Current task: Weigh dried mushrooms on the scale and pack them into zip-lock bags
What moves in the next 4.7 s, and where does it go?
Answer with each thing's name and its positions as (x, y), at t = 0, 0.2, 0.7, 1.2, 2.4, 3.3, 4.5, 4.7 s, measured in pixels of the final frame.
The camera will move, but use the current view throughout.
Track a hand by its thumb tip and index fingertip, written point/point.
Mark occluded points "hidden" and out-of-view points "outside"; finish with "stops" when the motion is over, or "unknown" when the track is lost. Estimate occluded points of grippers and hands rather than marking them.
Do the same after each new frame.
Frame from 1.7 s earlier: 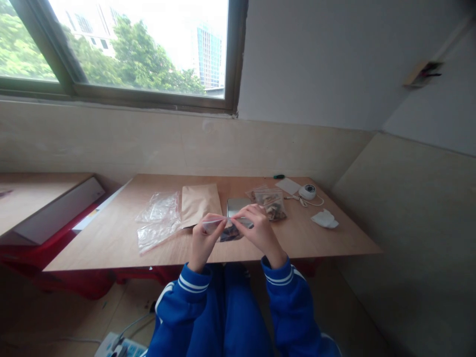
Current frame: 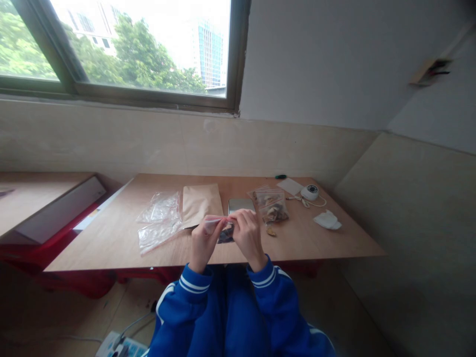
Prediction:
zip-lock bag of dried mushrooms: (227, 230) (227, 230) (226, 234) (224, 235) (234, 242) (237, 240) stops
left hand: (224, 222)/(226, 221) (225, 222)/(226, 221) (220, 222)/(224, 223) (206, 218)/(209, 223) (225, 231)/(224, 231) (231, 230)/(231, 227) (228, 232)/(227, 230) (228, 233)/(228, 229)
right hand: (232, 218)/(226, 221) (233, 217)/(228, 221) (233, 221)/(231, 228) (234, 227)/(234, 225) (249, 229)/(247, 233) (243, 228)/(241, 228) stops

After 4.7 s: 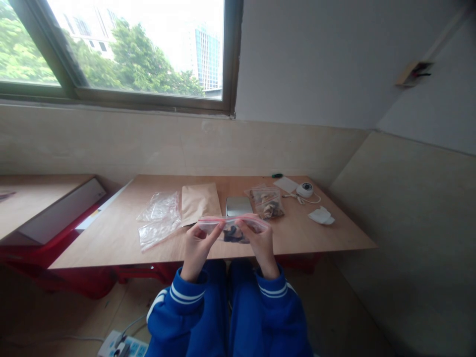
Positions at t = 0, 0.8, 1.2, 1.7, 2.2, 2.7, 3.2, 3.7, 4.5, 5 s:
zip-lock bag of dried mushrooms: (232, 230) (232, 234) (233, 234) (233, 237) (236, 238) (224, 239) (220, 234) (216, 235) (228, 236) (279, 224)
left hand: (224, 225)/(224, 223) (223, 227)/(222, 226) (217, 224)/(218, 223) (217, 226)/(218, 225) (218, 224)/(219, 223) (219, 224)/(220, 223) (217, 219)/(217, 218) (209, 219)/(213, 223) (207, 216)/(213, 220) (242, 223)/(249, 227)
right hand: (238, 221)/(237, 220) (237, 224)/(236, 225) (239, 225)/(238, 224) (241, 225)/(240, 225) (247, 222)/(249, 208) (225, 222)/(224, 223) (221, 218)/(219, 219) (221, 221)/(220, 224) (238, 224)/(235, 226) (286, 206)/(282, 206)

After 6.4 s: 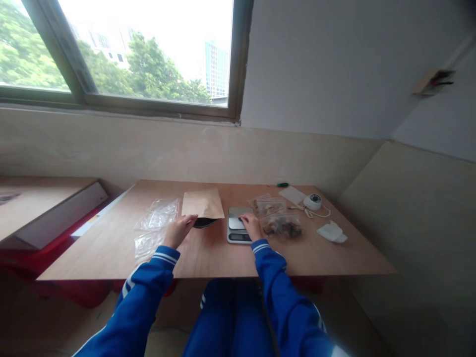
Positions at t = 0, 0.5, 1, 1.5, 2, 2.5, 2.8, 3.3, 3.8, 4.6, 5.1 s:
tan dried mushroom slice: hidden hidden hidden hidden (219, 218) (239, 222) (244, 221) stops
pinch of dried mushrooms: hidden hidden hidden hidden hidden hidden hidden hidden hidden (214, 229) (234, 223)
left hand: (194, 220)/(198, 219) (197, 215)/(200, 213) (201, 226)/(204, 221) (201, 221)/(204, 218) (196, 216)/(200, 214) (195, 215)/(197, 214) (197, 217)/(199, 215) (202, 227)/(205, 223) (201, 228)/(204, 225) (196, 220)/(198, 217) (181, 213)/(182, 210)
right hand: (243, 216)/(239, 216) (207, 224)/(203, 227) unknown

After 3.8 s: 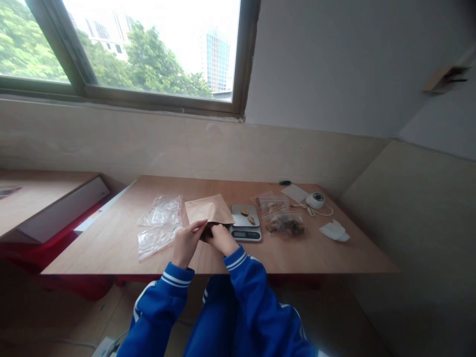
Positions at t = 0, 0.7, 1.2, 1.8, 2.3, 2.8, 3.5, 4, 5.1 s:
brown kraft paper pouch: (208, 211) (207, 209) (200, 204) (199, 204) (200, 207) (205, 209) stops
pinch of dried mushrooms: hidden (220, 226) (237, 220) (237, 219) (236, 218) (236, 218) (236, 218) (236, 218) hidden
brown dried mushroom piece: hidden hidden (211, 223) (219, 216) (245, 211) (246, 212) (246, 212) (246, 212) hidden
pinch of dried mushrooms: hidden hidden hidden hidden hidden hidden hidden (220, 230) (244, 219)
left hand: (205, 225)/(208, 222) (200, 216)/(202, 214) (185, 209)/(186, 206) (183, 213)/(184, 210) (188, 217)/(189, 213) (200, 224)/(203, 221) (204, 229)/(206, 226) (199, 219)/(201, 216) (201, 222)/(203, 219)
right hand: (207, 235)/(203, 235) (224, 233)/(220, 227) (234, 221)/(232, 216) (220, 218)/(216, 214) (249, 209)/(250, 209) (211, 238)/(203, 232) (200, 224)/(197, 216) (219, 233)/(219, 224) (223, 240)/(213, 235)

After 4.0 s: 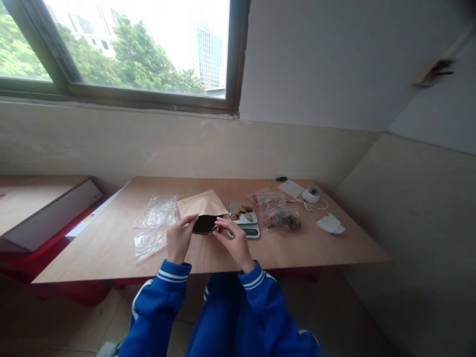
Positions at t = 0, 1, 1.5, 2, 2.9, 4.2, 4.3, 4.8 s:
pinch of dried mushrooms: (217, 229) (241, 217) (241, 217) (241, 217) hidden hidden hidden hidden
tan dried mushroom slice: hidden hidden hidden hidden (221, 217) (234, 206) stops
left hand: (196, 219)/(198, 216) (198, 222)/(200, 219) (199, 230)/(200, 225) (197, 225)/(199, 221) (195, 215)/(197, 213) (195, 216)/(196, 214) (197, 218)/(198, 215) (175, 238)/(174, 232)
right hand: (217, 232)/(216, 223) (221, 239)/(211, 234) unknown

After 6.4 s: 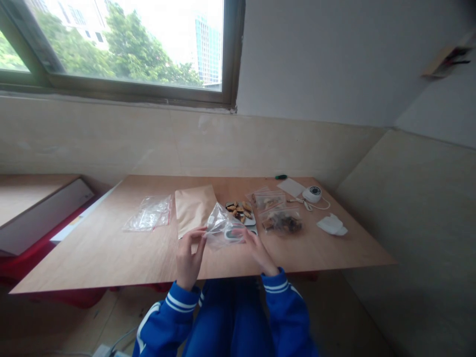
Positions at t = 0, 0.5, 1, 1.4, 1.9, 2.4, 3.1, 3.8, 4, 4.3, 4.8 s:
clear zip-lock bag: (224, 228) (220, 226) (221, 226) (224, 225) (223, 223) (214, 223) (217, 222) (218, 227) (218, 229) (224, 231) (227, 260)
handful of dried mushrooms: (240, 216) (238, 216) (242, 211) (242, 209) (228, 216) (215, 238) (221, 239) hidden hidden hidden hidden
handful of dried mushroom slices: (233, 207) (233, 207) (233, 207) (233, 207) (233, 209) (233, 211) (245, 203) (222, 217) (218, 224) (227, 232) (226, 253)
left hand: (205, 237)/(205, 235) (216, 233)/(214, 232) (218, 234)/(215, 232) (221, 230)/(219, 230) (221, 225)/(219, 225) (209, 228)/(206, 229) (217, 223)/(215, 223) (212, 222)/(210, 225) (207, 224)/(205, 228) (217, 231)/(217, 231) (201, 228)/(209, 234)
right hand: (246, 227)/(235, 229) (236, 222)/(235, 212) (245, 217)/(238, 210) (247, 206)/(247, 199) (236, 206)/(230, 200) (227, 220)/(227, 207) (245, 192)/(243, 193) (224, 201)/(218, 206) (226, 216)/(230, 200) (236, 222)/(235, 211) (251, 233)/(251, 237)

